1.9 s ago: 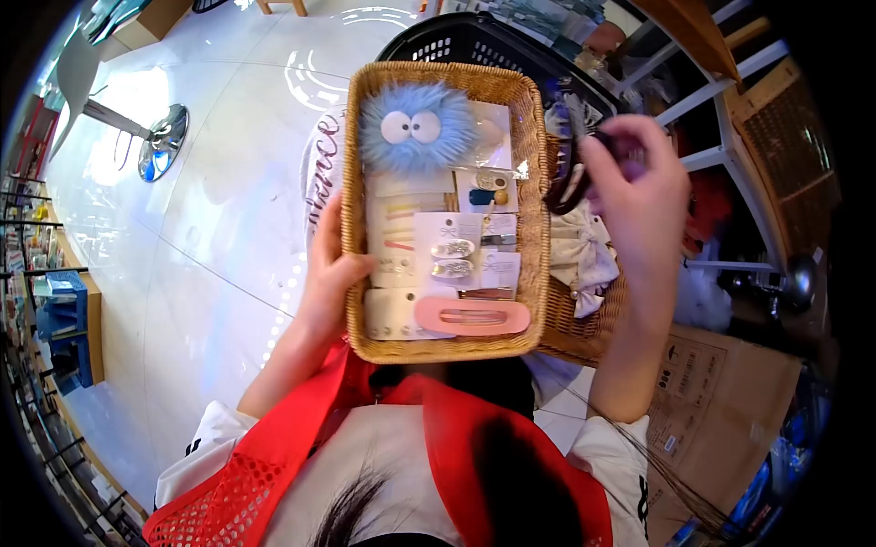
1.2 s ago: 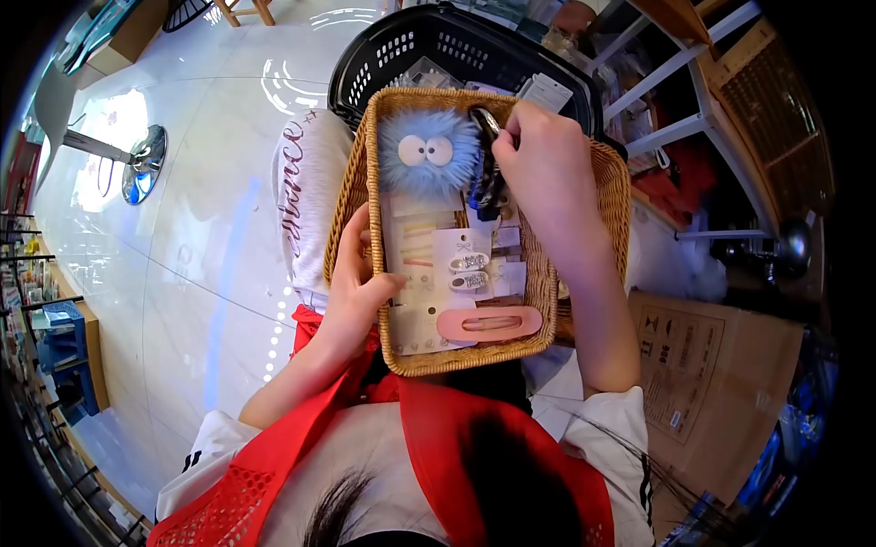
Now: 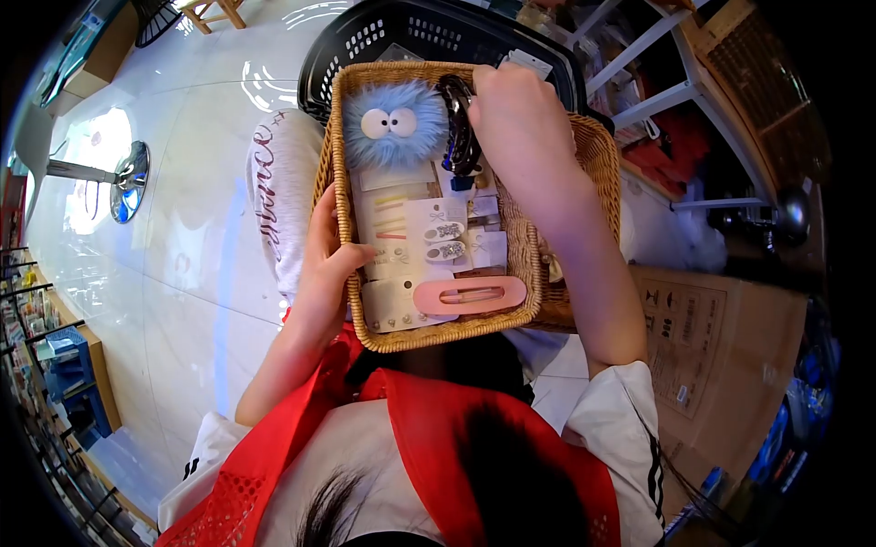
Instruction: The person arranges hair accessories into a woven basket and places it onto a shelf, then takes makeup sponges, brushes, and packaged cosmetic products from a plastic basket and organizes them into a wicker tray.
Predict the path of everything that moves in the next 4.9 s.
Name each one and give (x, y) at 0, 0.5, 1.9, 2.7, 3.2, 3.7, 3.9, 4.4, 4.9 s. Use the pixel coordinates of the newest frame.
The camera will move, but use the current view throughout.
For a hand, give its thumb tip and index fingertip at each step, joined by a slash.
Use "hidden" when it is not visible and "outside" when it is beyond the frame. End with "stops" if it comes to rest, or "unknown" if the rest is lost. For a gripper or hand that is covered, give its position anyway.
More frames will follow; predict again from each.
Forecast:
small light woven basket: (437, 205) (352, 206) (408, 205) (397, 203) (382, 200) (370, 194) (384, 193) (394, 197) (398, 197)
dark hair claw clip: (460, 131) (372, 122) (458, 135) (442, 117) (423, 122) (403, 116) (416, 113) (440, 126) (439, 118)
large white dotted fabric bow: hidden (502, 193) (390, 223) (368, 225) (353, 222) (339, 217) (353, 213) (363, 220) (367, 219)
small cream hair tie with tag: hidden hidden (561, 248) (440, 201) (442, 219) (426, 209) (433, 208) hidden hidden
white scrunchies with pink ribbon and card: hidden (528, 138) (528, 138) (528, 138) (528, 138) (538, 115) (510, 195) (456, 231) (464, 223)
large pink snap hair clip: (469, 295) (392, 291) (437, 306) (428, 297) (420, 292) (410, 280) (421, 278) (422, 294) (433, 290)
left hand: (364, 253)/(347, 184) (271, 258)/(282, 206) (324, 251)/(328, 185) (316, 249)/(321, 183) (304, 251)/(308, 187) (292, 243)/(294, 185) (306, 238)/(305, 178) (318, 249)/(316, 180) (324, 246)/(321, 179)
right hand: (481, 96)/(487, 93) (543, 210)/(545, 193) (556, 171)/(561, 155) (462, 247)/(450, 219) (500, 191)/(500, 177) (562, 112)/(549, 83) (542, 157)/(519, 152) (497, 223)/(484, 194) (491, 204)/(503, 169)

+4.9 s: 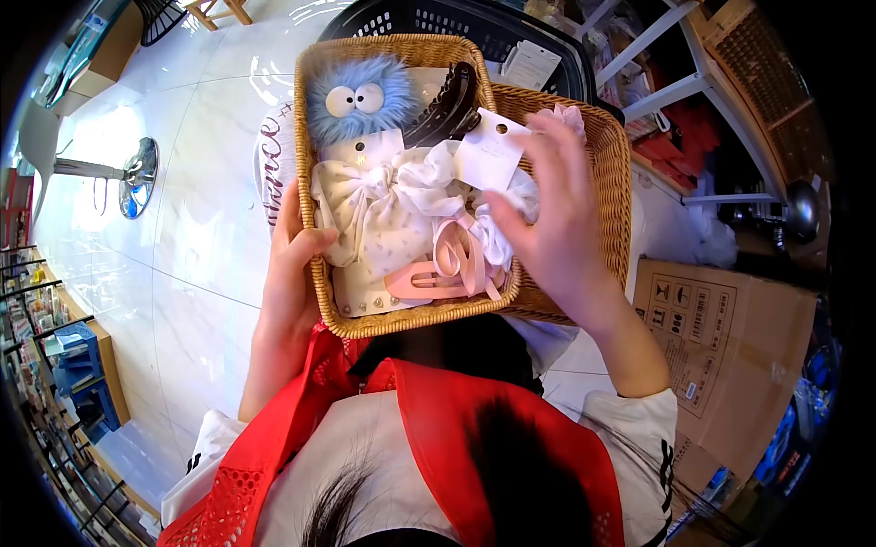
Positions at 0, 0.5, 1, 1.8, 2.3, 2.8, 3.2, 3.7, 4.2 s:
small light woven basket: (405, 186) (416, 187) (422, 190) (424, 194) (421, 187) stops
dark hair claw clip: (446, 107) (462, 115) (464, 114) (469, 128) (468, 114) (468, 104) stops
white scrunchies with pink ribbon and card: (472, 212) (469, 243) (474, 242) (473, 245) (477, 230) (467, 199) stops
left hand: (331, 235)/(328, 169) (342, 241)/(332, 171) (352, 243)/(336, 170) (349, 240)/(338, 171) (347, 235)/(338, 163) stops
right hand: (499, 192)/(511, 157) (506, 181)/(499, 157) (501, 141)/(489, 127) (520, 135)/(503, 121) (494, 198)/(495, 193) (490, 242)/(490, 234) (487, 231)/(484, 222) (467, 291)/(468, 275) (466, 293)/(460, 266)

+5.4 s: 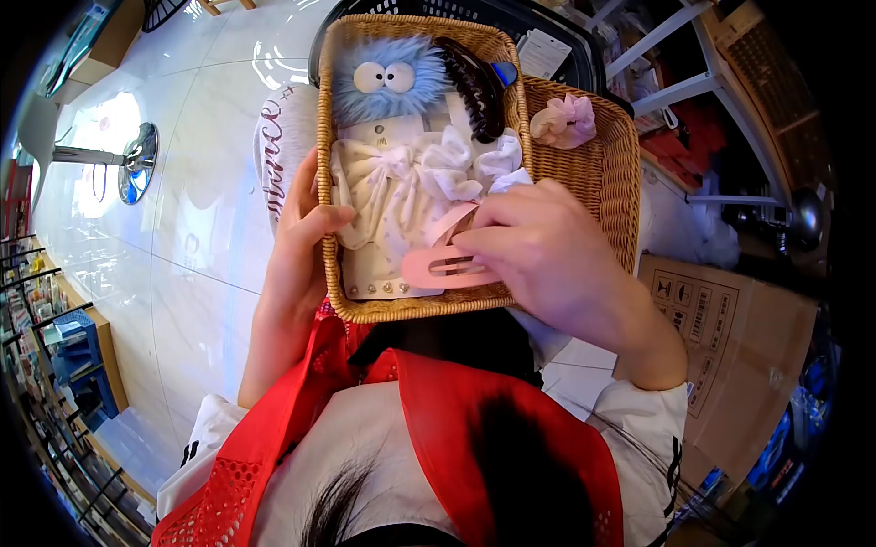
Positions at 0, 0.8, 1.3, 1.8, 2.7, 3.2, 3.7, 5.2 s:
small light woven basket: (423, 170) (424, 167) (455, 179) (455, 184) (442, 139) (474, 46) (684, 41) (651, 146)
dark hair claw clip: (474, 88) (479, 90) (501, 95) (524, 102) (502, 54) outside (736, 8) (726, 138)
large white dotted fabric bow: (387, 191) (390, 191) (416, 228) (421, 227) (396, 179) (410, 80) (633, 41) (649, 156)
white scrunchies with pink ribbon and card: (469, 175) (479, 193) (506, 221) (502, 259) (501, 171) (547, 64) (737, 108) (703, 198)
pink scrunchie: (564, 122) (560, 123) (421, 129) (401, 149) (400, 91) outside outside (677, 91)
large pink snap hair clip: (456, 267) (452, 282) (472, 299) (467, 309) (468, 276) (512, 189) (683, 185) (647, 244)
left hand: (346, 212)/(343, 147) (343, 219)/(335, 151) (373, 232)/(365, 151) (378, 243)/(363, 155) (336, 200)/(346, 117) (338, 85)/(361, 22) unknown
right hand: (493, 259)/(480, 251) (568, 117)/(574, 114) (470, 103)/(470, 81) (428, 172)/(415, 149) (578, 89)/(606, 3) (605, 212)/(544, 158) (755, 253)/(698, 176) (694, 304)/(676, 247)

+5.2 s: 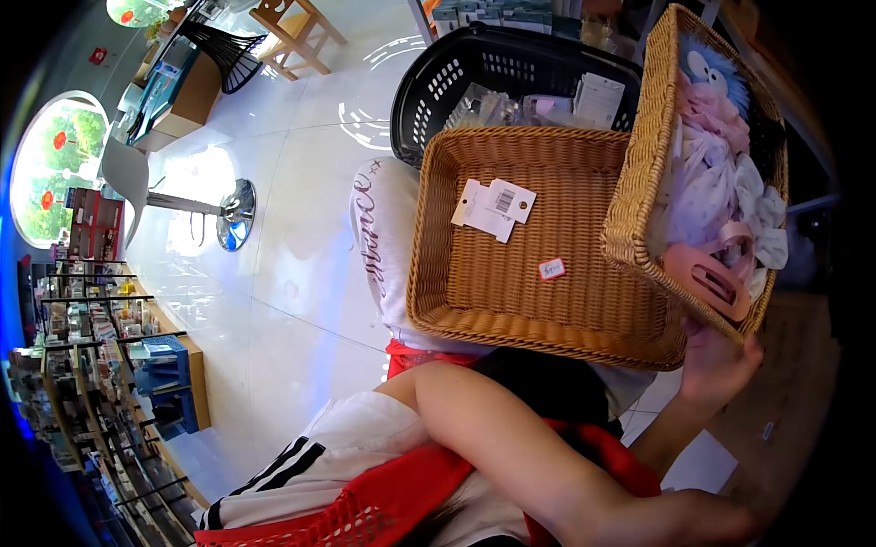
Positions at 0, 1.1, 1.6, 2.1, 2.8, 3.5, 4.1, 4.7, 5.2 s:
small light woven basket: (701, 178) (743, 237) (714, 239) (706, 236) (708, 236) (725, 225) (710, 223) (703, 213) (713, 235)
dark hair claw clip: (766, 148) (796, 225) (769, 218) (758, 207) (761, 206) (780, 198) (764, 190) (754, 168) (772, 205)
large white dotted fabric bow: (701, 189) (738, 241) (699, 247) (691, 246) (692, 247) (706, 240) (689, 248) (679, 238) (693, 256)
white scrunchies with pink ribbon and card: (756, 222) (774, 282) (746, 278) (738, 274) (741, 273) (746, 265) (735, 270) (733, 259) (739, 286)
pink scrunchie: (712, 112) (764, 193) (724, 195) (714, 192) (718, 192) (736, 186) (720, 188) (705, 170) (725, 199)
large pink snap hair clip: (708, 282) (731, 314) (696, 321) (694, 319) (694, 317) (697, 322) (689, 331) (686, 320) (687, 333)
white paper barcode tags: (493, 208) (493, 208) (493, 208) (504, 208) (495, 217) (491, 114) outside stops
small red-edged price sticker: (552, 269) (553, 278) (527, 241) hidden hidden hidden hidden hidden hidden
right hand: (754, 338)/(736, 280) (754, 372)/(750, 318) (729, 364)/(721, 316) (729, 359)/(720, 313) (728, 356)/(716, 312) (723, 360)/(709, 317) (715, 357)/(708, 319) (717, 358)/(711, 313) (717, 367)/(704, 321)

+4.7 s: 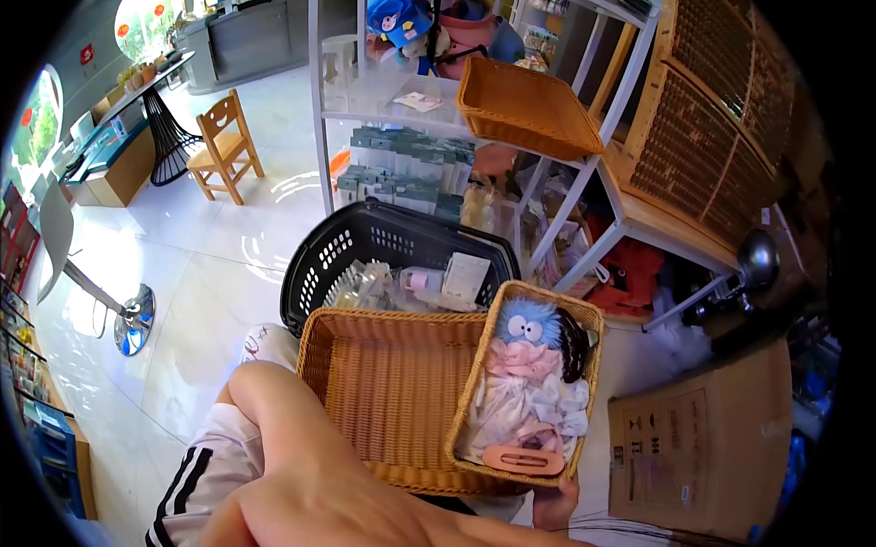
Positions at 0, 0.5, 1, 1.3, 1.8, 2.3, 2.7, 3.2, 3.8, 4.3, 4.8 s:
small light woven basket: (527, 386) (537, 398) (539, 408) (536, 408) (574, 338) outside outside outside outside outside outside
large brown wicker tray: (404, 399) (408, 399) (398, 404) (398, 396) (377, 382) (352, 219) (404, 148) (272, 115) (185, 68) (205, 83) (364, 212)
dark hair claw clip: (575, 345) (592, 368) (591, 382) (585, 388) (629, 299) (575, 52) outside outside outside outside hidden
large white dotted fabric bow: (505, 408) (519, 418) (519, 432) (529, 425) (564, 360) (519, 89) outside outside outside outside hidden
white scrunchies with pink ribbon and card: (561, 412) (570, 428) (568, 440) (571, 430) (623, 364) (591, 106) outside outside outside outside hidden
pink scrunchie: (523, 360) (541, 377) (538, 395) (543, 389) (575, 302) (515, 44) outside outside outside outside hidden
large pink snap hair clip: (523, 461) (528, 469) (528, 478) (534, 469) (586, 420) hidden hidden hidden outside outside hidden
left hand: outside (307, 414)/(284, 385) (291, 427)/(298, 396) (289, 437)/(299, 399) (240, 426)/(268, 397) (151, 287)/(194, 241) (226, 167)/(277, 143) (52, 168)/(120, 162) (50, 114)/(90, 119) (45, 137)/(87, 142) (157, 222)/(201, 246)
right hand: (566, 479)/(559, 446) (570, 484)/(554, 453) (570, 491)/(556, 460) (577, 486)/(560, 456) (642, 437)/(620, 398) outside outside outside outside outside (562, 191)/(542, 198)

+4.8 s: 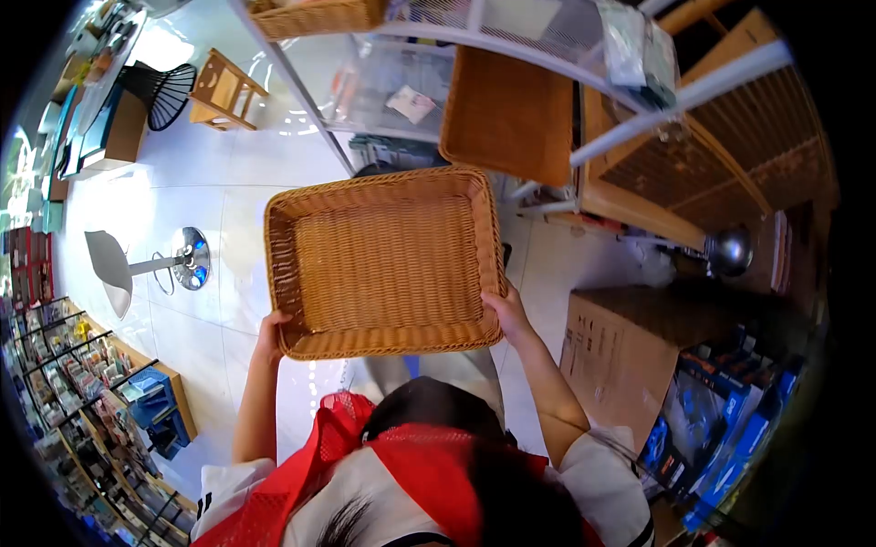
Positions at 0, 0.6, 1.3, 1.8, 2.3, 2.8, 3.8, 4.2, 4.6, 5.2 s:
large brown wicker tray: (385, 264) (427, 279) (467, 270) (542, 277) (469, 292) (297, 318) (303, 320) (303, 322) (299, 318) (328, 325)
clear plastic wrapper: hidden hidden hidden (419, 261) (419, 261) (413, 260) (556, 303) hidden hidden hidden
left hand: (285, 316)/(302, 300) (329, 307)/(334, 288) (377, 288)/(380, 275) (393, 292)/(395, 283) (394, 355)/(400, 325) (289, 370)/(289, 352) (288, 366)/(291, 350) (295, 364)/(294, 353) (295, 362)/(289, 352) (301, 361)/(291, 351)
right hand: (483, 291)/(480, 273) (514, 324)/(509, 317) (528, 325)/(526, 317) (532, 343)/(537, 331) (487, 361)/(488, 343) (427, 278)/(420, 263) (553, 329)/(552, 330) (516, 350)/(514, 352) (501, 350)/(499, 350) (533, 310)/(535, 308)

